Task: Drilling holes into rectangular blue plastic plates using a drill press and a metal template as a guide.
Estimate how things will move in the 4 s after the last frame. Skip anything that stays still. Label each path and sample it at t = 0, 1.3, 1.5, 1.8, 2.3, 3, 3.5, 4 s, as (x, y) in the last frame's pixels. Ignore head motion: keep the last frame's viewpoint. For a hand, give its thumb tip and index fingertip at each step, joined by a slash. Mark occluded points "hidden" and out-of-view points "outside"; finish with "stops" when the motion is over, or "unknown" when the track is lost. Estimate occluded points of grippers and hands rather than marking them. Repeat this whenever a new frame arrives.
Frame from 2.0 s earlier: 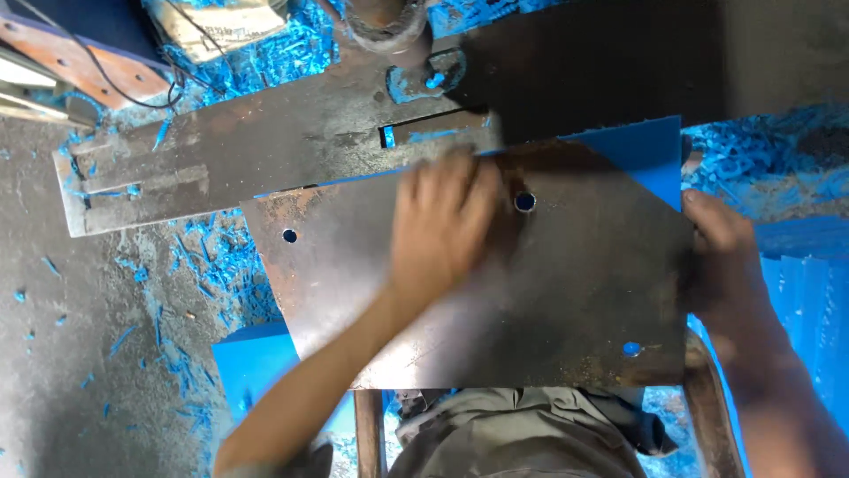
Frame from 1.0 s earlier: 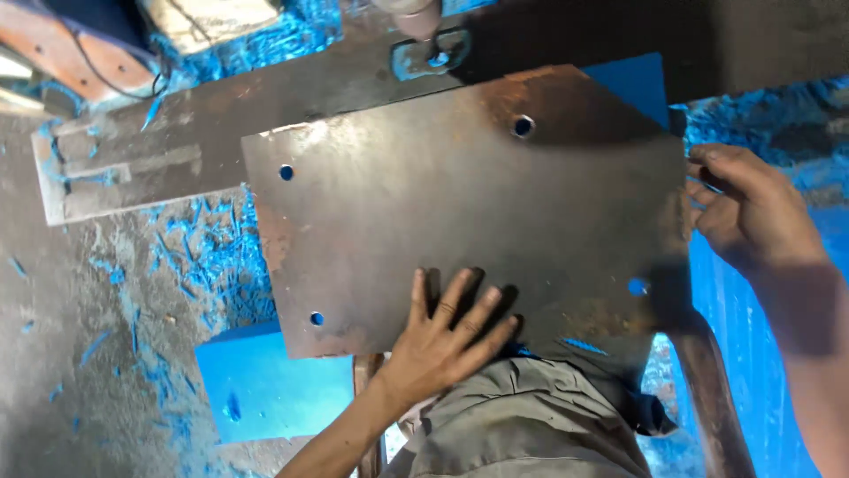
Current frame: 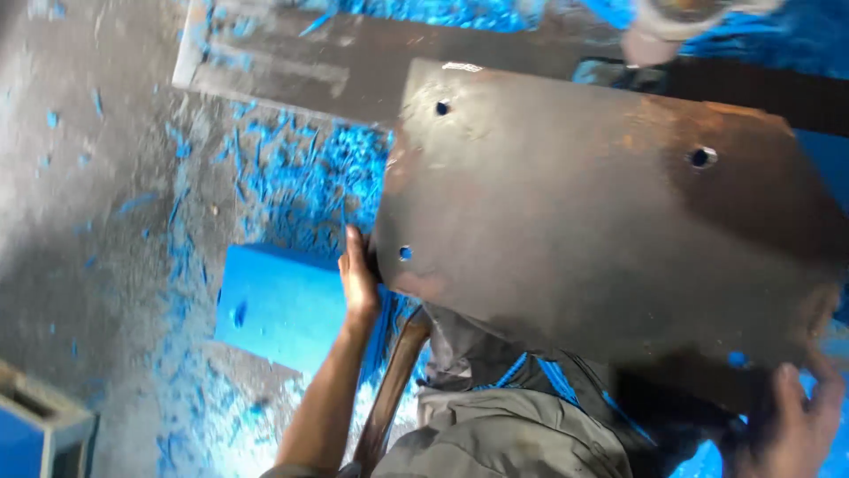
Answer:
rusty metal template with four holes: (604, 226) (567, 216) (533, 202) (564, 232) (565, 197) (580, 190) stops
rectangular blue plastic plate: (828, 159) hidden hidden (781, 158) (770, 87) hidden hidden (838, 155)
left hand: (364, 238)/(383, 249) (354, 247)/(375, 257) (353, 244)/(374, 257) (360, 241)/(379, 255) (638, 89)/(601, 67) (604, 43)/(557, 70) (608, 45)/(560, 57) (613, 93)/(605, 54)
right hand: (781, 370)/(801, 339) (405, 193)/(383, 117) (385, 111)/(359, 52) (427, 175)/(421, 140) (731, 110)/(772, 79) (720, 119)/(762, 105) (744, 105)/(791, 57) (752, 101)/(765, 67)

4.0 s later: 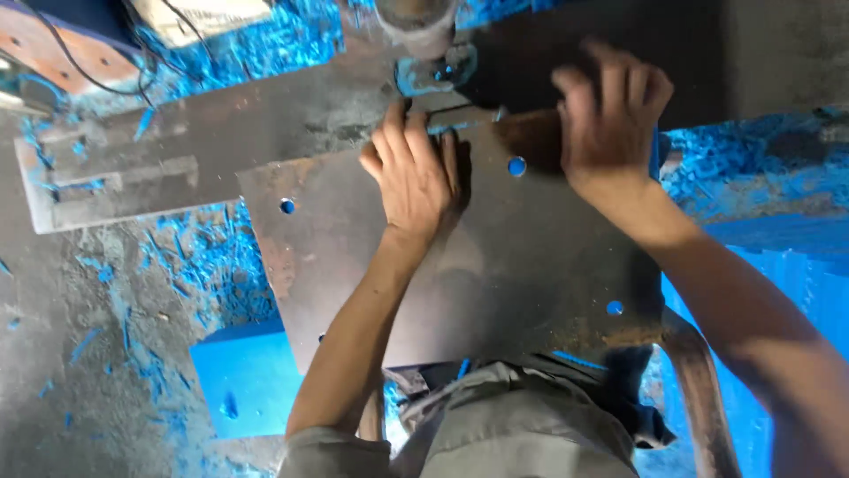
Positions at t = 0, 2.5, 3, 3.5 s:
rusty metal template with four holes: (458, 246) (385, 252) (373, 270) (383, 270)
rectangular blue plastic plate: (654, 153) (528, 120) (516, 146) (515, 138)
left hand: (454, 147)/(429, 119) (453, 328)/(467, 286) (439, 364)/(453, 330) (449, 353)/(463, 319)

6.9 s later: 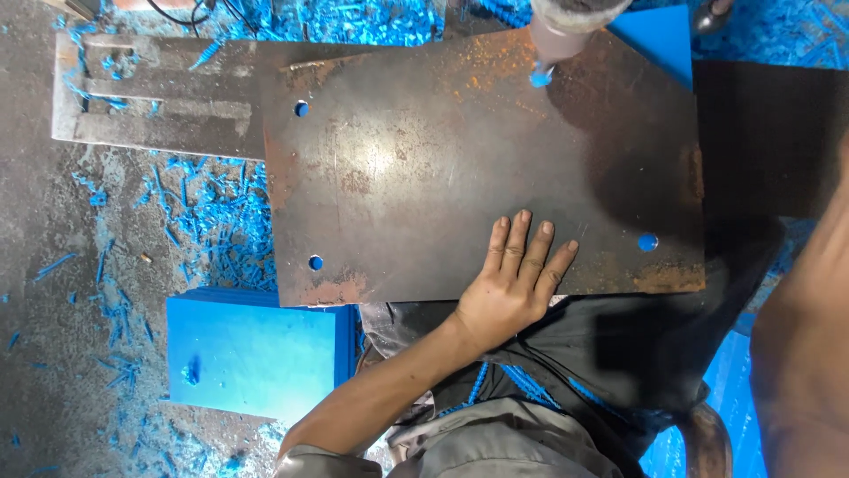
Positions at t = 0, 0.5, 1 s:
left hand: (549, 279)/(569, 240) (446, 11)/(419, 29) (457, 7)/(433, 40)

